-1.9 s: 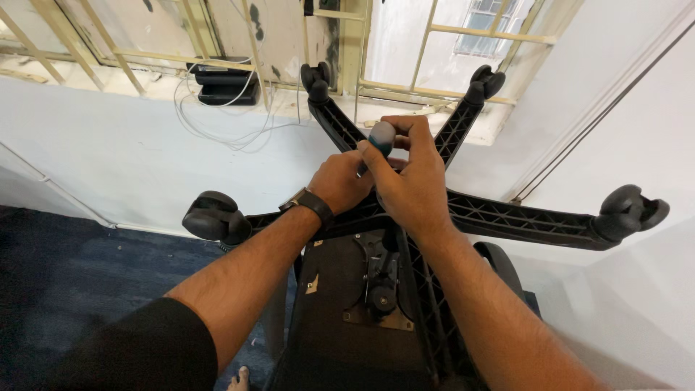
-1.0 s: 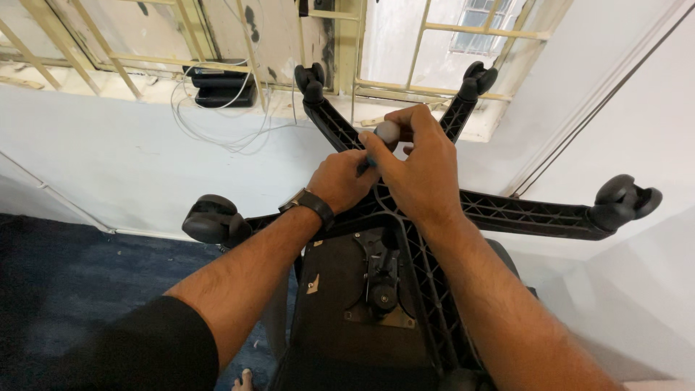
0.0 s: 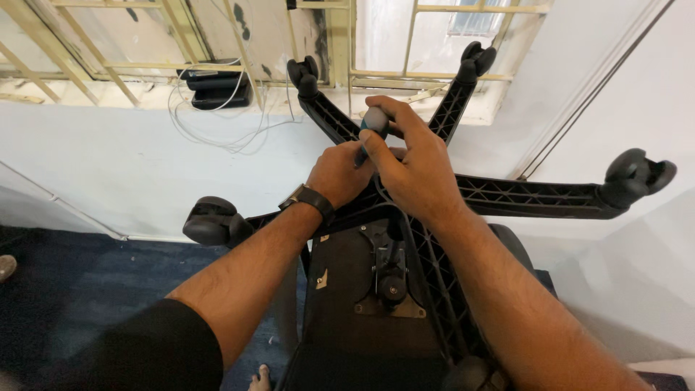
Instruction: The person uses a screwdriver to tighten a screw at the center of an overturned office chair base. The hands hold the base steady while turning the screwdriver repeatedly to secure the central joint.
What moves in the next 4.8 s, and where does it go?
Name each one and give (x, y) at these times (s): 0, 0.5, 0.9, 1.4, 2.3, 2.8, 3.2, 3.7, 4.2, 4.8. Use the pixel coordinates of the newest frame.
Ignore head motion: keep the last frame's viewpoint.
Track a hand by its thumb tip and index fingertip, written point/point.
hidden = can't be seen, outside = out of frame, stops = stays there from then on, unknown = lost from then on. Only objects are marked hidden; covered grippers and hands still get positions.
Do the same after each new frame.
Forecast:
right hand: (366, 135)/(370, 99) (364, 134)/(370, 99) (368, 131)/(372, 94) (360, 129)/(369, 100) (365, 140)/(371, 99) (361, 137)/(372, 108) (364, 138)/(376, 94) (371, 125)/(379, 100) (380, 138)/(403, 93) (377, 136)/(391, 105)

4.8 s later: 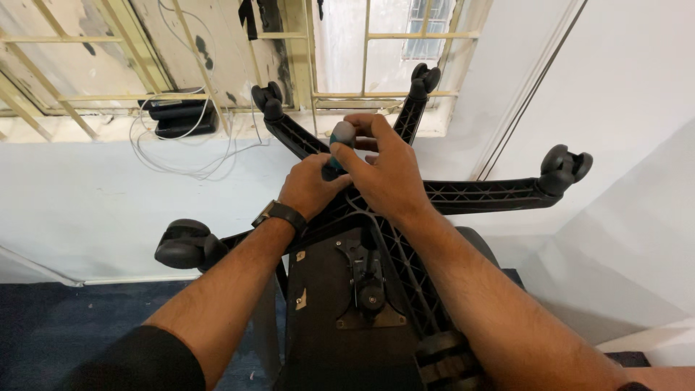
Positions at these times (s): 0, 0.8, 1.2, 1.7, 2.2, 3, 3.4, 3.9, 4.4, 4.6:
teal and gray screwdriver: (340, 143) (337, 142) (332, 142) (330, 148) (330, 146) (337, 147) (336, 142) (356, 125) (357, 154) (352, 152)
left hand: (349, 180)/(335, 164) (341, 171)/(338, 167) (339, 175)/(334, 173) (341, 176)/(337, 174) (341, 176)/(336, 171) (341, 177)/(333, 172) (343, 177)/(336, 170) (350, 173)/(338, 172) (354, 182)/(347, 171) (355, 179)/(349, 169)
right hand: (338, 149)/(347, 122) (324, 143)/(338, 112) (320, 148)/(326, 114) (329, 155)/(333, 122) (326, 158)/(332, 126) (323, 146)/(326, 127) (318, 143)/(326, 135) (359, 108)/(370, 83) (339, 154)/(364, 139) (334, 154)/(352, 129)

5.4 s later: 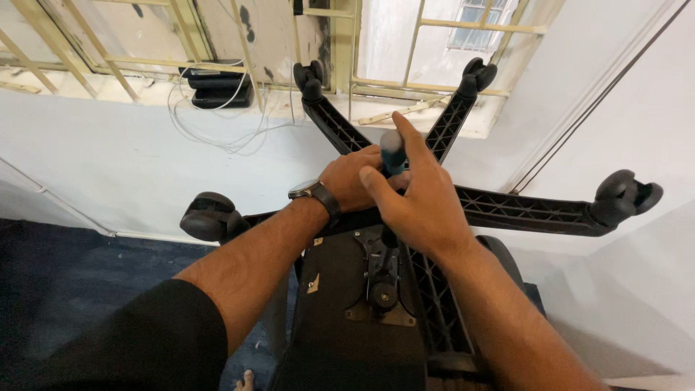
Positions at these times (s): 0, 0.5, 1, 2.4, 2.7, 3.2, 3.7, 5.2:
teal and gray screwdriver: (392, 156) (392, 145) (391, 141) (411, 130) (407, 128) (392, 136) (390, 130) (390, 128)
left hand: (406, 184)/(394, 169) (397, 173)/(393, 161) (394, 171)/(395, 163) (378, 166)/(372, 140) (387, 168)/(374, 142) (386, 167)/(385, 153) (384, 167)/(382, 155) (382, 163)/(374, 155)
right hand: (368, 172)/(399, 113) (380, 150)/(408, 105) (388, 152)/(393, 113) (414, 100)/(428, 90) (409, 110)/(427, 94) (387, 141)/(392, 96) (384, 140)/(400, 116) (384, 127)/(387, 87)

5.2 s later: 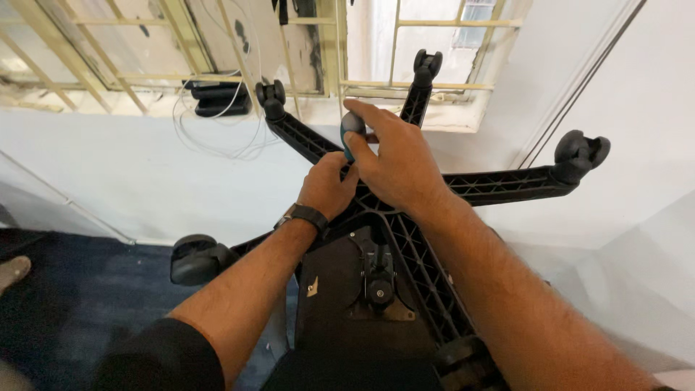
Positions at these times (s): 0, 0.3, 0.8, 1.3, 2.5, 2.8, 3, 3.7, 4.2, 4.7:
teal and gray screwdriver: (351, 135) (350, 141) (351, 145) (340, 129) (337, 139) (344, 139) (351, 138) (337, 132) (342, 127) (345, 131)
right hand: (344, 134)/(346, 96) (346, 146)/(354, 101) (356, 138)/(358, 108) (330, 125)/(354, 109) (346, 128)/(344, 106) (343, 123)/(364, 117) (336, 125)/(371, 120) (325, 136)/(347, 110) (327, 125)/(336, 98) (332, 131)/(355, 118)

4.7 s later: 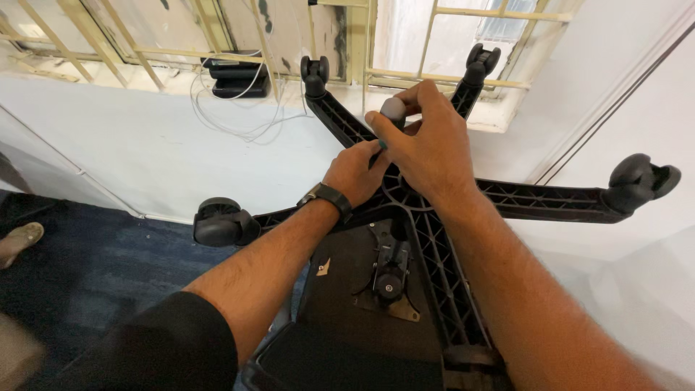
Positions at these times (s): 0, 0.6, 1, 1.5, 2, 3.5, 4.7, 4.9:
teal and gray screwdriver: (390, 122) (381, 119) (388, 118) (383, 117) (383, 119) (404, 144) (396, 141) (398, 127)
right hand: (377, 121)/(400, 109) (365, 119)/(391, 92) (372, 119)/(387, 91) (369, 124)/(395, 75) (372, 124)/(392, 77) (420, 113)/(436, 122) (390, 113)/(382, 122) (382, 109)/(379, 124)

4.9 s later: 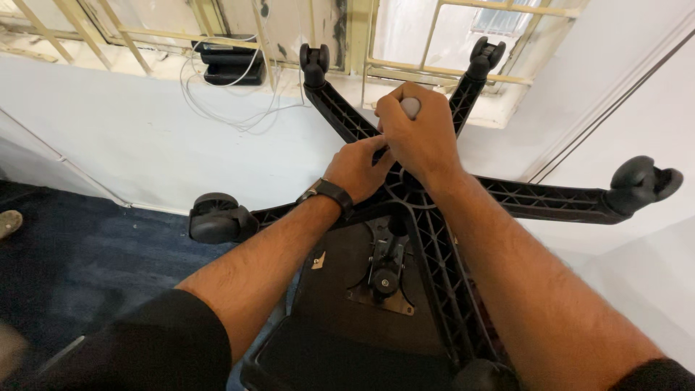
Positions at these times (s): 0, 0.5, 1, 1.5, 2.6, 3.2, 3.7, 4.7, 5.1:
teal and gray screwdriver: (402, 121) (376, 99) (397, 112) (392, 124) (377, 99) (394, 105) (396, 106) (376, 96) (384, 101)
left hand: (395, 153)/(392, 139) (390, 145)/(387, 141) (392, 153)/(392, 140) (394, 149)/(389, 144) (388, 161)/(381, 154) (391, 154)/(388, 139) (388, 156)/(384, 148) (391, 148)/(382, 143) (389, 151)/(383, 136)
right hand: (387, 102)/(383, 117) (360, 86)/(370, 108) (378, 96)/(383, 117) (398, 88)/(384, 98) (360, 84)/(367, 82) (377, 93)/(398, 89) (378, 96)/(387, 103) (353, 92)/(362, 108) (362, 96)/(372, 113)

